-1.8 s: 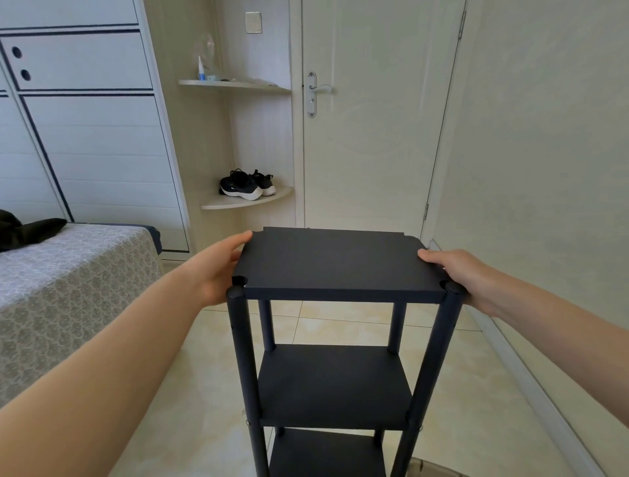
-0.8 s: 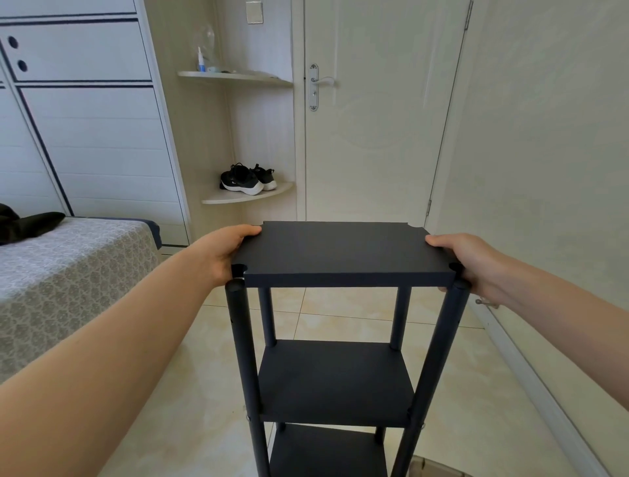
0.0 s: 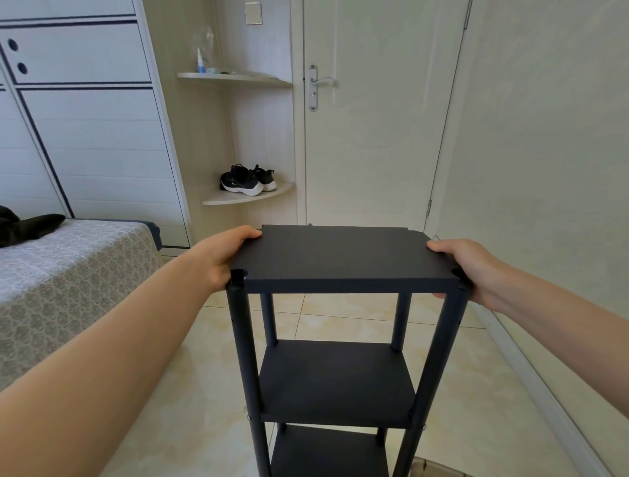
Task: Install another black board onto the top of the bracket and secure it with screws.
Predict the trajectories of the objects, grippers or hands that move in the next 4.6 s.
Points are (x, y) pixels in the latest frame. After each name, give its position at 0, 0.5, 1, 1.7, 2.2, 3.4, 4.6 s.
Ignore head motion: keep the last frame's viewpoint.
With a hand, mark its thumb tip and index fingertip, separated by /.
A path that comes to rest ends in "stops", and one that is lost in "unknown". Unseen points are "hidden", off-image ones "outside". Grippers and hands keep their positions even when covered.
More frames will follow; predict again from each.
black shelf board: (344, 256) (341, 252) (342, 267) (337, 271) (337, 281) stops
left hand: (262, 236)/(264, 247) (263, 235)/(265, 248) (262, 263)/(267, 273) (256, 263)/(259, 271) (262, 273)/(263, 281) stops
right hand: (425, 245)/(423, 255) (421, 242)/(421, 254) (423, 246)/(420, 258) (422, 257)/(416, 265) (420, 267)/(416, 281) (417, 257)/(410, 274) (409, 254)/(404, 265)

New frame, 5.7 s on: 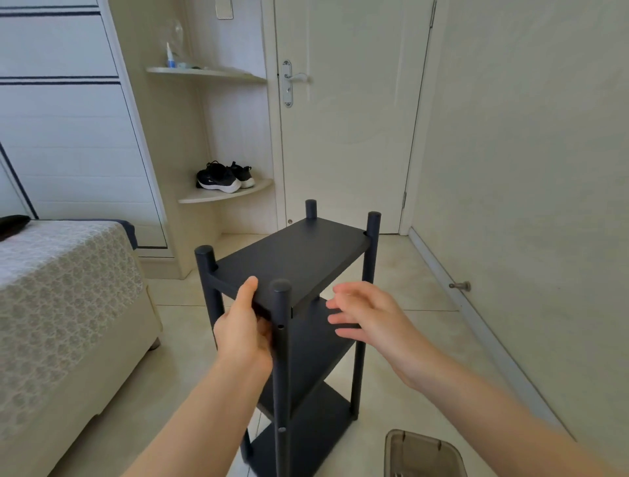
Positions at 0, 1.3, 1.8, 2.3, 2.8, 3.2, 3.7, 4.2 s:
black shelf board: (293, 259) (308, 256) (311, 251) (310, 252) (315, 252) (308, 254) stops
black four-post shelf rack: (300, 349) (306, 354) (310, 350) (304, 353) (316, 351) (315, 355) (312, 361) (314, 360)
left hand: (259, 279)/(260, 286) (330, 295)/(333, 298) (324, 294)/(325, 307) (232, 277)/(246, 286) (290, 271)/(299, 283) (280, 285)/(295, 292) (280, 284)/(299, 294) (281, 282)/(296, 289)
right hand: (336, 295)/(332, 288) (359, 294)/(338, 296) (343, 283)/(342, 274) (348, 283)/(343, 269) (377, 271)/(368, 259) (375, 270)/(365, 261) (371, 277)/(363, 267) (357, 288)/(364, 266)

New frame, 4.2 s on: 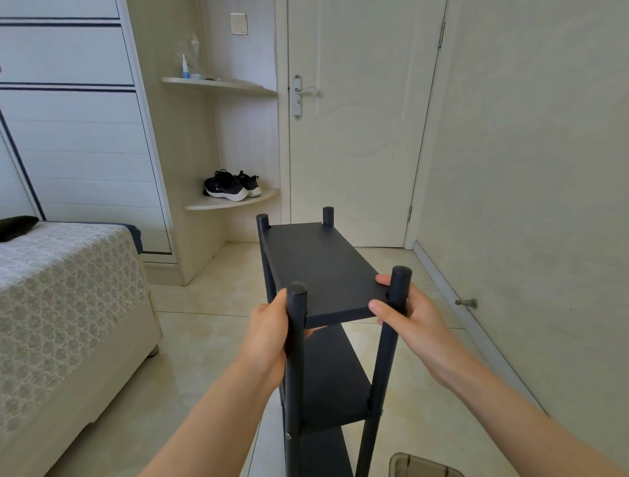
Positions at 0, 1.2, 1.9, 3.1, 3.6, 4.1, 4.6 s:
black shelf board: (316, 268) (277, 262) (279, 265) (274, 267) (267, 265) (271, 266) (273, 268)
black four-post shelf rack: (322, 374) (282, 361) (284, 361) (279, 362) (276, 362) (279, 364) (289, 366)
left hand: (290, 292)/(305, 299) (297, 289)/(299, 302) (255, 267)/(255, 269) (255, 272)/(251, 271) (309, 296)/(312, 300) (319, 306)/(322, 311) (331, 303)/(337, 305)
right hand: (367, 300)/(375, 278) (353, 277)/(368, 292) (334, 287)/(332, 295) (338, 284)/(333, 292) (345, 273)/(340, 281) (372, 310)/(365, 313) (410, 471)/outside

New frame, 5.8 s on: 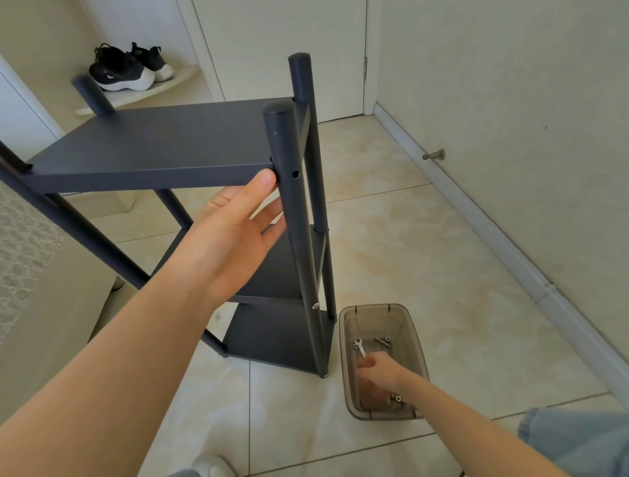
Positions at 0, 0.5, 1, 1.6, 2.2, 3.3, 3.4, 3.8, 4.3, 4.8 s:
black shelf board: (172, 141) (176, 147) (180, 146) (184, 147) (186, 146) (160, 141) (163, 143) (154, 133) (159, 136) (159, 140)
black four-post shelf rack: (236, 268) (236, 265) (237, 260) (240, 258) (242, 254) (223, 271) (226, 271) (221, 263) stops
silver screw: (396, 398) hidden hidden hidden hidden (320, 268) (312, 236) hidden (207, 95) (196, 82)
left hand: (270, 177)/(278, 178) (281, 175)/(290, 177) (269, 180)/(286, 177) (279, 186)/(287, 183) (276, 184)/(284, 184) (272, 183)/(284, 183) (274, 180)/(286, 186) (272, 170)/(295, 174) (269, 171)/(288, 187) (255, 149)/(273, 177)
right hand: (360, 372)/(360, 369) (383, 386)/(386, 383) (385, 384)/(380, 380) (386, 380)/(382, 382) (394, 387)/(388, 384) (327, 263)/(326, 267) (327, 241)/(325, 242) (319, 169)/(307, 162) (311, 195)/(301, 182) (304, 187)/(292, 173)

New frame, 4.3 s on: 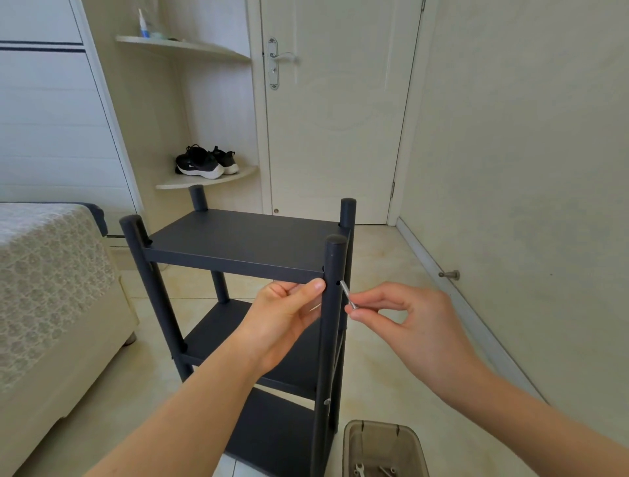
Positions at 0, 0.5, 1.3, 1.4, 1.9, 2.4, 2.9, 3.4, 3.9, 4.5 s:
black shelf board: (247, 242) (244, 244) (247, 257) (249, 257) (250, 255) (249, 253) (254, 265) (257, 270) (257, 259) (256, 261)
black four-post shelf rack: (263, 346) (262, 348) (264, 348) (265, 348) (266, 346) (262, 346) (268, 359) (268, 363) stops
silver screw: (348, 294) (345, 293) (342, 292) (344, 291) (343, 288) (344, 284) (379, 280) (385, 280) stops
left hand: (320, 283)/(327, 293) (315, 267)/(316, 281) (318, 280)/(327, 293) (318, 278)/(326, 289) (321, 276)/(329, 286) (321, 274)/(326, 280) (352, 279)/(365, 289) (349, 275)/(346, 278) (351, 266)/(352, 272) (350, 265)/(353, 277)
right hand: (351, 311)/(345, 299) (347, 303)/(340, 292) (340, 299)/(337, 291) (342, 298)/(340, 289) (342, 294)/(341, 287) (344, 290)/(341, 282) (376, 281)/(377, 279) (382, 284)/(388, 281) (385, 283)/(370, 223) (387, 275)/(385, 237)

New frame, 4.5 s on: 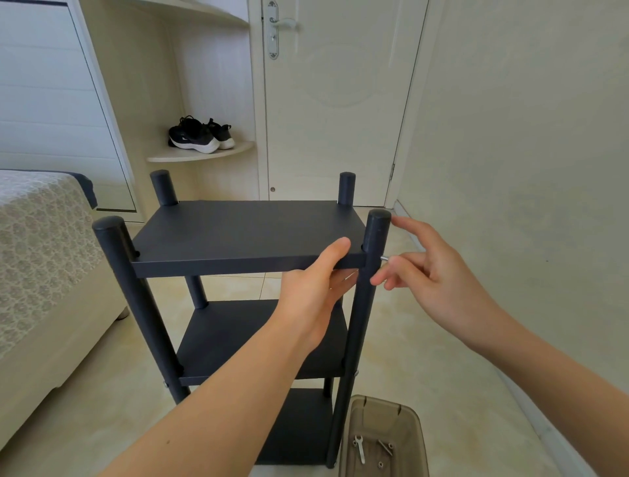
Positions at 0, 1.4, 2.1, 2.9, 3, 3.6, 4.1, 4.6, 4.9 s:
black shelf board: (253, 234) (254, 235) (252, 234) (247, 236) (246, 236) (241, 234) (239, 234) (235, 233) (228, 233)
black four-post shelf rack: (264, 339) (270, 339) (268, 339) (265, 342) (264, 342) (258, 341) (256, 342) (251, 342) (245, 342)
silver screw: (385, 259) (386, 261) (387, 261) (378, 269) (376, 269) (368, 268) (364, 269) (356, 270) (348, 272)
left hand: (350, 242)/(353, 255) (360, 259)/(359, 252) (359, 259)/(357, 251) (350, 269)/(356, 264) (350, 269)/(356, 263) (342, 268)/(349, 261) (340, 268)/(350, 263) (331, 267)/(338, 259) (321, 270)/(328, 255)
right hand: (389, 253)/(389, 214) (382, 264)/(386, 261) (391, 257)/(390, 260) (379, 264)/(378, 271) (379, 265)/(373, 276) (370, 263)/(368, 272) (363, 262)/(368, 262) (355, 260)/(338, 236) (348, 260)/(331, 240)

